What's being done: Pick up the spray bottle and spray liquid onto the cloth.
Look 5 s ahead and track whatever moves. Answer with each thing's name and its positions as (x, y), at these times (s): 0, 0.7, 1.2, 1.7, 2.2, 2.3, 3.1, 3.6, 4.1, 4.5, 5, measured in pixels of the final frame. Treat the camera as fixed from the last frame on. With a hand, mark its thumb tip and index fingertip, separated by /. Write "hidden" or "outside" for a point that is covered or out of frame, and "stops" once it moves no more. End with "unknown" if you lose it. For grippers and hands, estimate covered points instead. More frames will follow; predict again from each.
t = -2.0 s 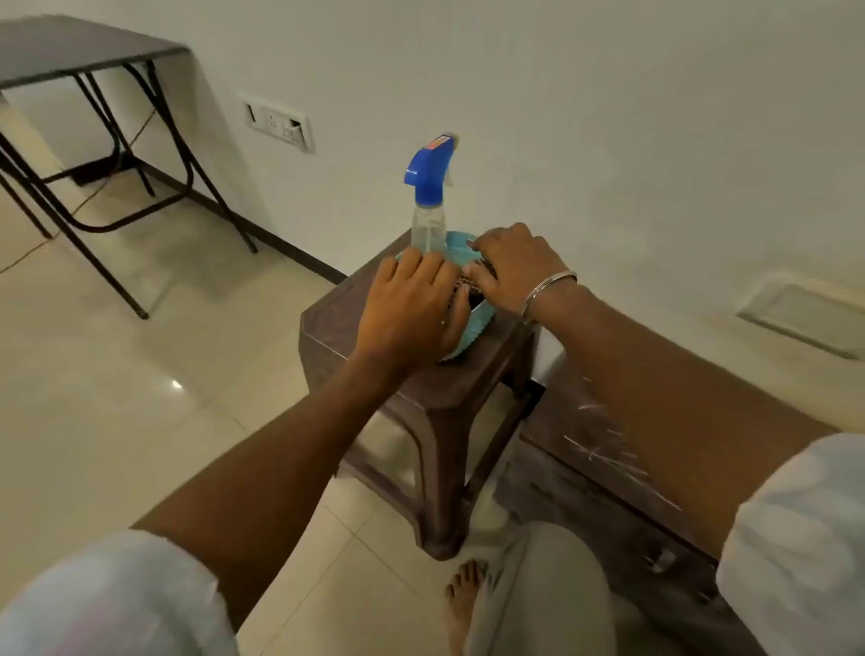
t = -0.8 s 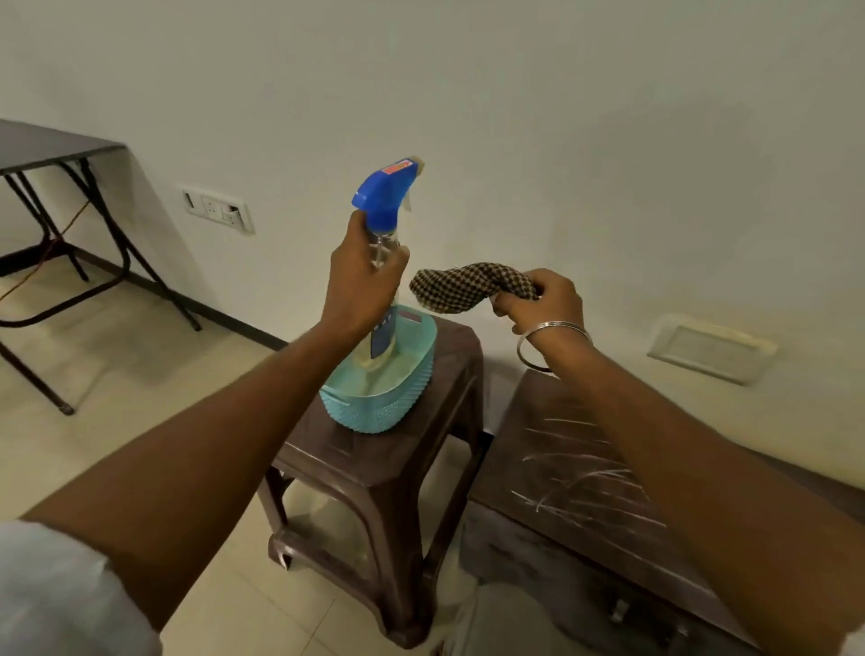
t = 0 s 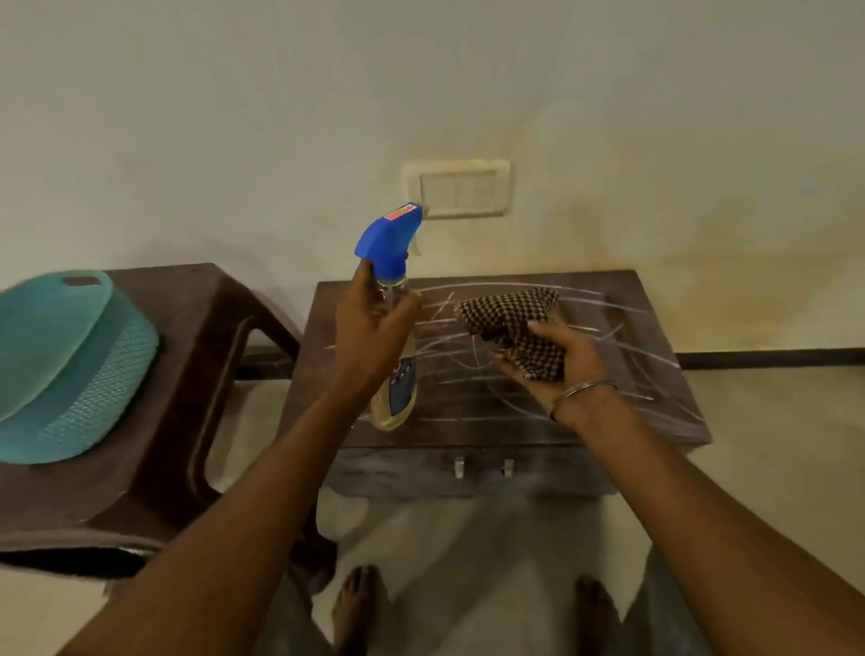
clear spray bottle with blue trigger head: (393, 318) (423, 334) (417, 345) (408, 343) (400, 351) (405, 354) (383, 345) (158, 263) outside outside outside
black and beige checkered cloth: (514, 329) (540, 318) (528, 320) (531, 313) (522, 314) (522, 314) (490, 301) (312, 264) (12, 217) (155, 292) (218, 333)
left hand: (413, 295)/(406, 263) (474, 330)/(464, 314) (461, 360)/(447, 339) (453, 361)/(441, 331) (453, 355)/(439, 320) (454, 359)/(444, 328) (443, 342)/(423, 318) (183, 159)/(155, 170) outside outside outside
right hand: (522, 330)/(520, 307) (552, 303)/(527, 298) (524, 334)/(522, 302) (530, 329)/(527, 299) (523, 330)/(518, 300) (521, 329)/(517, 301) (496, 312)/(486, 281) (319, 270)/(305, 236) (31, 170)/outside (160, 273)/(142, 267) (226, 322)/(204, 316)

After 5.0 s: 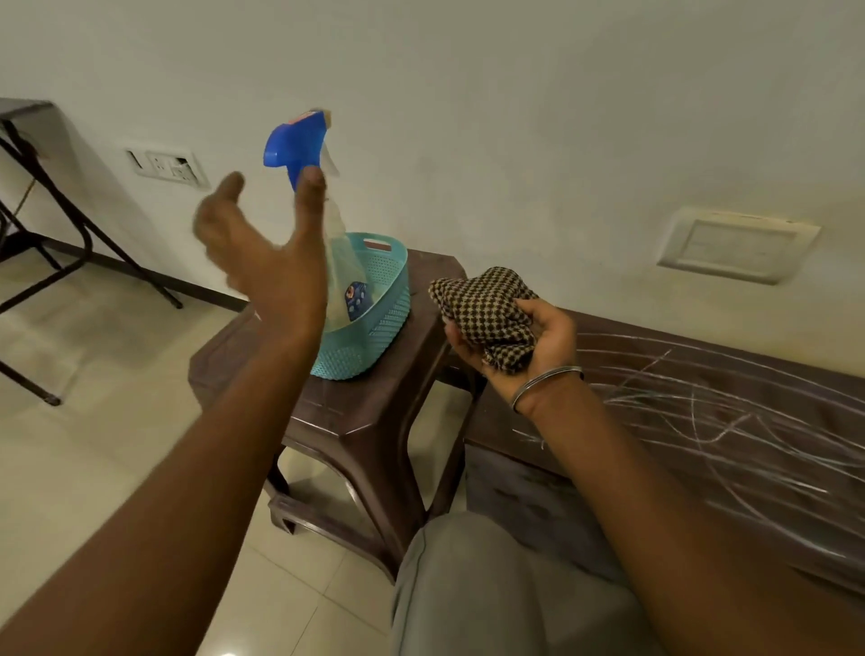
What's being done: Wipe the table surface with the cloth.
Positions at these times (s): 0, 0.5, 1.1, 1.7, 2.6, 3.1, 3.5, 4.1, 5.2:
black and beige checkered cloth: (489, 314) (539, 354) (560, 390) (492, 411) (507, 385) (505, 370) (509, 357) (524, 311) (532, 314)
left hand: (306, 175)/(254, 183) (494, 322)/(505, 349) (519, 372)/(541, 367) (463, 418)/(481, 398) (496, 376)/(501, 363) (487, 378)/(496, 357) (490, 368)/(497, 353) (499, 355)/(505, 346) (493, 363)/(501, 343)
right hand: (507, 306)/(477, 295) (543, 351)/(526, 342) (563, 355)/(542, 359) (486, 420)/(490, 402) (505, 393)/(517, 397) (503, 378)/(514, 377) (507, 365)/(515, 364) (519, 317)/(530, 310) (532, 320)/(542, 319)

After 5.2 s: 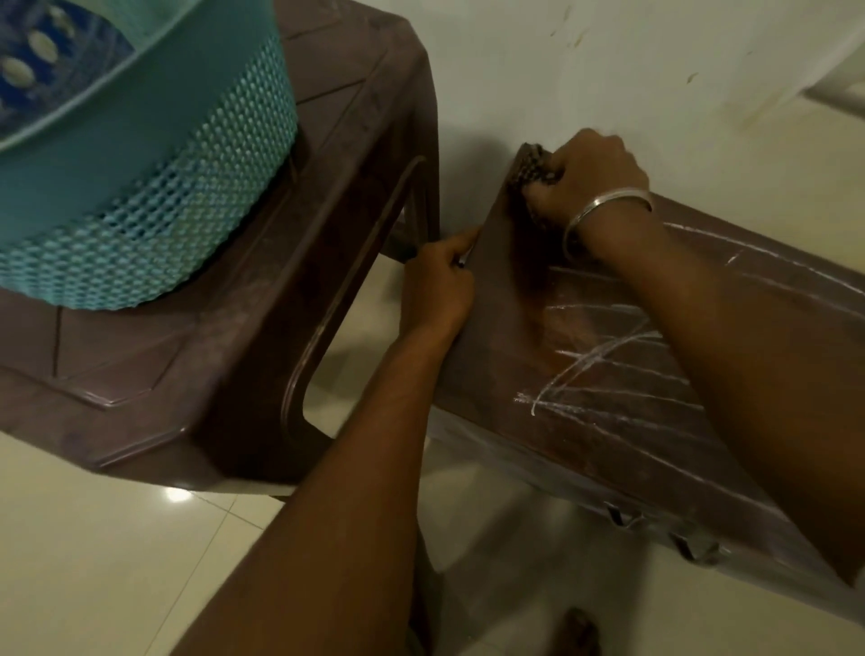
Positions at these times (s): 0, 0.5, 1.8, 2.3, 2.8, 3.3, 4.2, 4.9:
black and beige checkered cloth: (535, 170) (499, 200) (505, 392) (541, 320) (556, 262) (559, 254) (574, 200) (582, 136)
left hand: (462, 255)/(479, 220) (448, 279)/(464, 249) (449, 300)/(453, 285) (481, 305)/(473, 261) (486, 306)/(479, 264) (499, 318)/(494, 267) (498, 316)/(500, 266) (504, 312)/(506, 263)
right hand: (536, 182)/(550, 181) (496, 213)/(517, 217) (504, 397)/(519, 423) (537, 322)/(552, 325) (554, 267)/(570, 267) (558, 254)/(572, 259) (576, 205)/(589, 209) (582, 148)/(593, 146)

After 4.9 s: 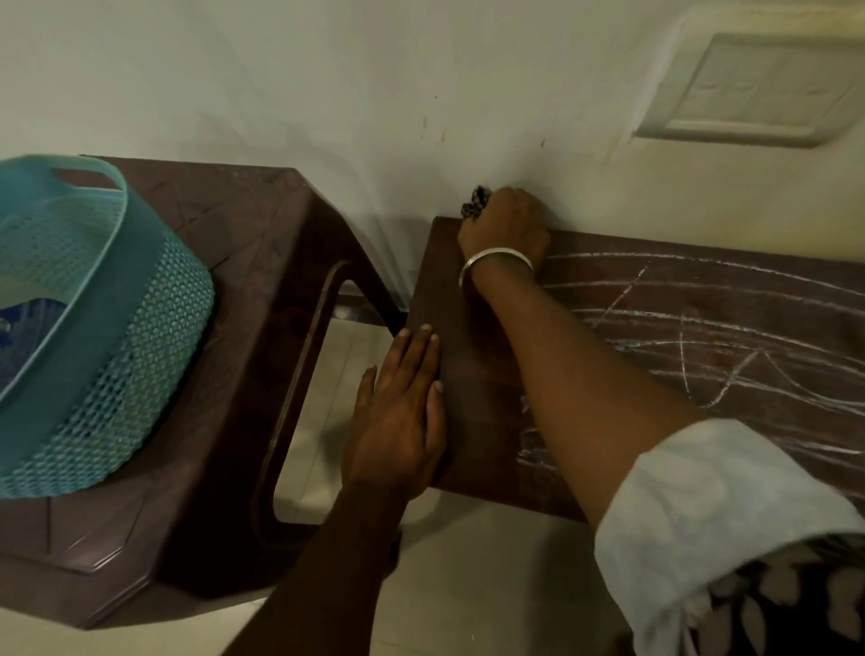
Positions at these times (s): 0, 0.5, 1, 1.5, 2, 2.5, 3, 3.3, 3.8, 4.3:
black and beige checkered cloth: (477, 204) (494, 208) (499, 235) (498, 254) (498, 291) (499, 284) (499, 299) (491, 360) (488, 402) (482, 444)
right hand: (479, 215)/(490, 208) (499, 215)/(511, 209) (506, 239)/(518, 235) (504, 255)/(518, 252) (502, 289)/(518, 287) (500, 292)/(514, 285) (502, 309)/(519, 295) (498, 372)/(512, 357) (492, 415)/(504, 399) (484, 461)/(498, 449)

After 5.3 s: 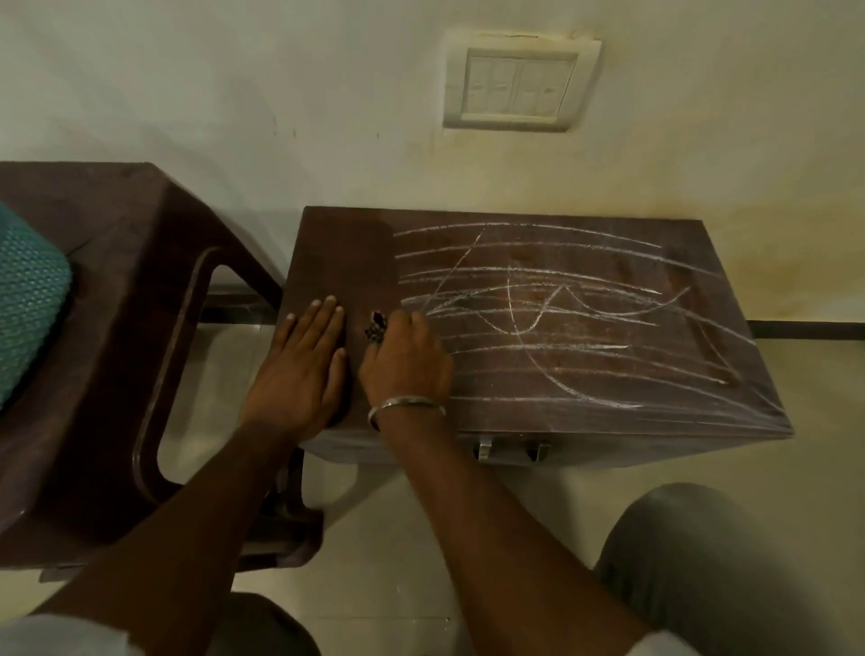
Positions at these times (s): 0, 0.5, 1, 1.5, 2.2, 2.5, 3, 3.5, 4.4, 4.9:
black and beige checkered cloth: (377, 327) (388, 285) (386, 245) (381, 221) (388, 222) (392, 227) (401, 233) (409, 240) (407, 270) (411, 298)
right hand: (377, 335)/(390, 320) (387, 291)/(400, 282) (385, 250)/(396, 243) (382, 229)/(391, 226) (390, 224)/(398, 222) (394, 231)/(406, 228) (403, 237)/(413, 232) (411, 244)/(420, 242) (407, 273)/(417, 268) (408, 304)/(418, 303)

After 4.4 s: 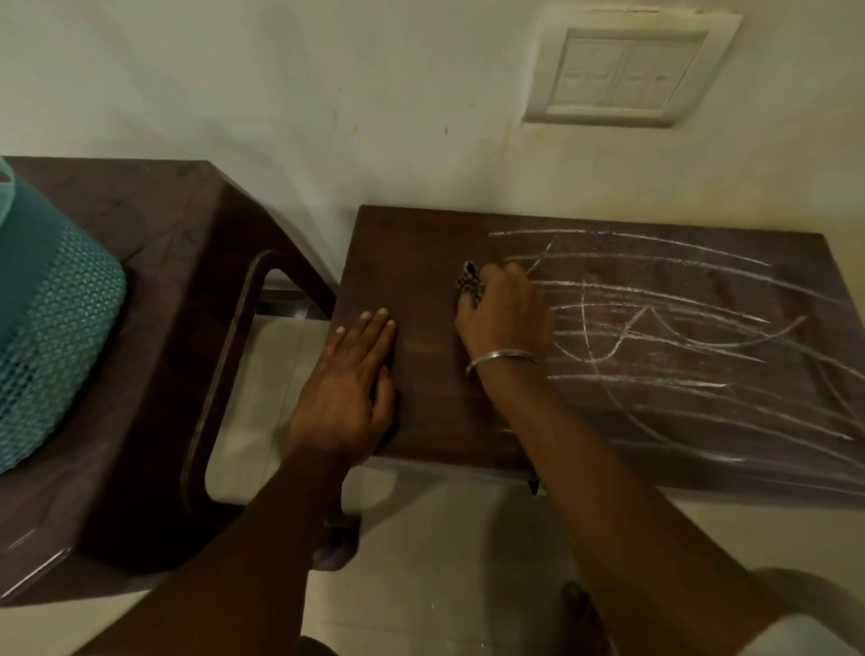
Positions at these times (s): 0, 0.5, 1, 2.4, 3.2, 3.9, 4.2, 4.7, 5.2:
black and beige checkered cloth: (470, 283) (474, 315) (473, 356) (493, 420) (518, 383) (524, 370) (522, 359) (519, 337) (514, 309)
left hand: (387, 367)/(389, 320) (386, 368)/(389, 320) (385, 369)/(387, 319) (386, 371)/(387, 323) (459, 374)/(450, 328) (469, 381)/(449, 327) stops
right hand: (470, 286)/(481, 280) (471, 322)/(482, 321) (471, 358)/(482, 355) (489, 427)/(501, 415) (519, 393)/(532, 379) (524, 374)/(533, 367) (523, 368)/(534, 358) (517, 342)/(530, 330) (512, 311)/(523, 297)

